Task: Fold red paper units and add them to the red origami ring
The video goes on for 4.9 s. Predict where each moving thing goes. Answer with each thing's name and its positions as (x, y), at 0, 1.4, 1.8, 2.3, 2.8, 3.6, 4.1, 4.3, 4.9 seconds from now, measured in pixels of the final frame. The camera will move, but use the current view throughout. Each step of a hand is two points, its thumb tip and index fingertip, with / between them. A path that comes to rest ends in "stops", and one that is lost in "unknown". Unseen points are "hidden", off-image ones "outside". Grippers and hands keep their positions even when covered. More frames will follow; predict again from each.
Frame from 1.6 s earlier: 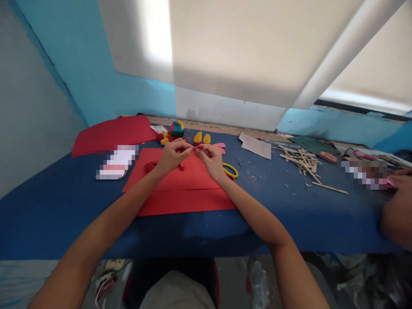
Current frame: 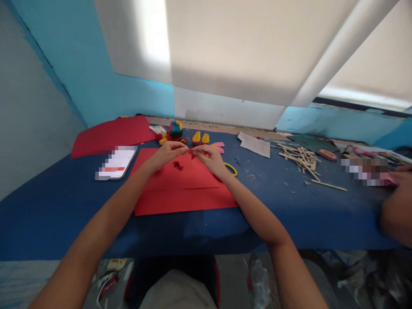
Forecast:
left hand: (188, 148)/(188, 154) (188, 154)/(186, 160) (185, 146)/(187, 152) (186, 150)/(188, 156) (189, 148)/(190, 152) (189, 153)/(189, 155) (151, 128)/(153, 131) (142, 126)/(146, 129) (161, 140)/(162, 135)
right hand: (194, 152)/(191, 153) (192, 153)/(190, 155) (189, 154)/(186, 149) (193, 154)/(189, 153) (196, 151)/(192, 152) (192, 152)/(189, 152) (184, 157)/(181, 155) (171, 150)/(175, 149) (177, 142)/(176, 141)

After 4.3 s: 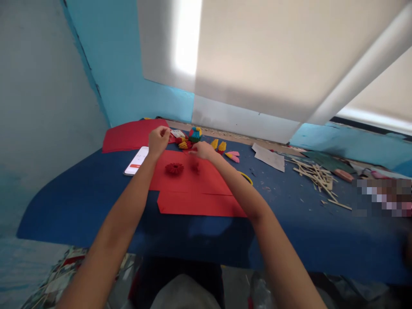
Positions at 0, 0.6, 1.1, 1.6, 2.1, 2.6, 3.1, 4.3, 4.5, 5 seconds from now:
small red paper piece: hidden (195, 146) (209, 157) (209, 155) (207, 156) (208, 157) (209, 157) (207, 158) (207, 164) (207, 165)
left hand: (169, 130)/(171, 133) (185, 144)/(187, 140) (208, 159)/(205, 159) (206, 157)/(202, 158) (207, 160)/(205, 150) (210, 161)/(204, 168) (210, 161)/(205, 169) (208, 161)/(206, 164) (205, 163)/(206, 164) (204, 166)/(207, 167)
right hand: (190, 154)/(193, 153) (199, 148)/(197, 146) (215, 158)/(208, 157) (214, 158)/(210, 159) (212, 159)/(211, 156) (210, 158)/(209, 161) (213, 157)/(211, 162) (209, 164)/(205, 166) stops

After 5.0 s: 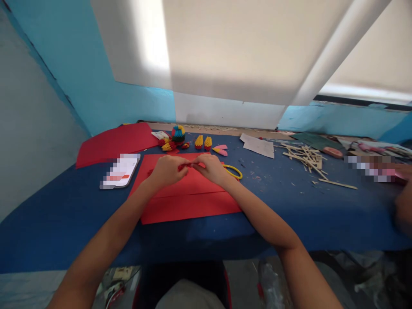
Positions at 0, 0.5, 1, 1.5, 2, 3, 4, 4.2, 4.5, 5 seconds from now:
left hand: (186, 166)/(191, 167) (185, 157)/(187, 159) (186, 155)/(188, 159) (189, 158)/(187, 163) (190, 160)/(187, 163) (183, 159)/(188, 165) (185, 160)/(188, 166) (187, 162)/(188, 168) (189, 169)/(190, 178) (184, 161)/(186, 167)
right hand: (193, 165)/(191, 167) (188, 163)/(190, 154) (193, 154)/(191, 157) (188, 164)/(187, 159) (189, 165)/(189, 159) (193, 165)/(186, 165) (190, 159)/(192, 158) (192, 157)/(199, 151) (191, 161)/(193, 153) (191, 166)/(189, 165)

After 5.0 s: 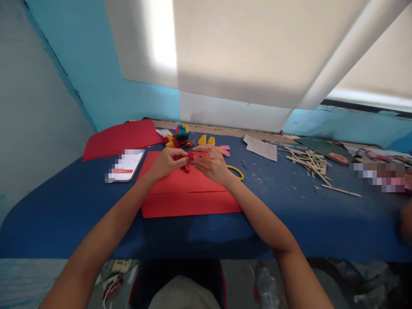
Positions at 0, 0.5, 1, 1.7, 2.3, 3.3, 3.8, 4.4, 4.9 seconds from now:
right hand: (194, 164)/(192, 163) (194, 157)/(194, 159) (194, 154)/(196, 157) (193, 154)/(198, 151) (196, 159)/(194, 160) (195, 159)/(195, 159) (195, 160)/(193, 160) (195, 158)/(193, 158) (194, 162)/(194, 164)

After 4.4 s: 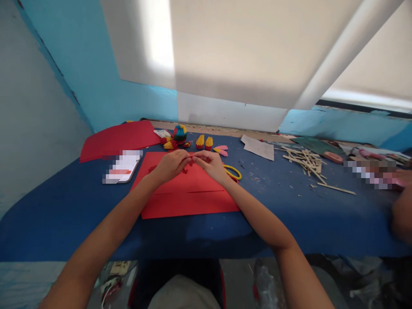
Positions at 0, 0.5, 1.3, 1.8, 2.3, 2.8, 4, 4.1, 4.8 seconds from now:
left hand: (190, 158)/(188, 164) (189, 162)/(188, 167) (189, 159)/(191, 164) (184, 154)/(186, 162) (183, 153)/(186, 161) (188, 160)/(189, 165) (189, 161)/(189, 165) (189, 162)/(188, 166) (188, 159)/(188, 163)
right hand: (193, 158)/(191, 158) (193, 162)/(192, 164) (192, 158)/(192, 159) (190, 161)/(184, 156) (191, 158)/(193, 150) (194, 158)/(194, 158) (192, 160)/(191, 161) stops

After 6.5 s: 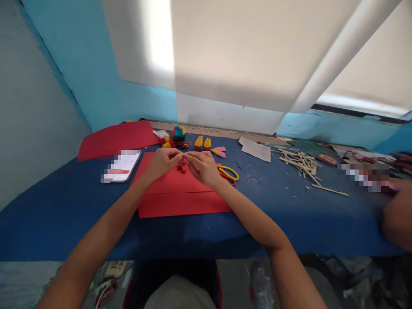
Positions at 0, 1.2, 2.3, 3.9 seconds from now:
left hand: (181, 155)/(182, 162) (188, 161)/(190, 159) (189, 161)/(188, 162) (163, 170)/(159, 164)
right hand: (187, 163)/(182, 158) (191, 161)/(189, 159) (192, 159)/(188, 160) (183, 155)/(187, 155)

